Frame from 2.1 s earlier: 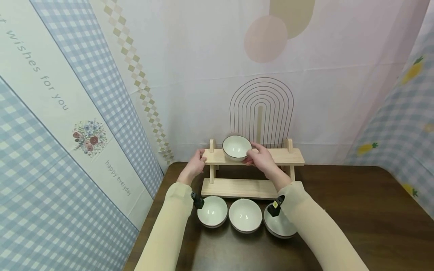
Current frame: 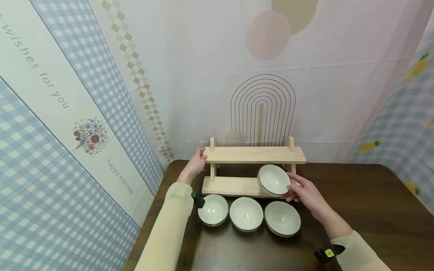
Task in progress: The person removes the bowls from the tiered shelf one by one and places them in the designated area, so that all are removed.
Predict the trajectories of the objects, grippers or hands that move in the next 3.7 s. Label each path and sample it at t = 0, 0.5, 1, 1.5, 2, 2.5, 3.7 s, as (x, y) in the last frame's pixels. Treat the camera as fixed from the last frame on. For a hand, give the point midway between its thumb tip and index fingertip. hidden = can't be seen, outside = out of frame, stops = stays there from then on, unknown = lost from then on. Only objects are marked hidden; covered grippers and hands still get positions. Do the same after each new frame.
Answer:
white bowl with dark rim: (274, 181) (291, 189) (308, 196) (320, 205) (325, 216) (322, 221) (321, 222)
right hand: (289, 179) (305, 186) (322, 193) (333, 202) (341, 213) (336, 216) (332, 216)

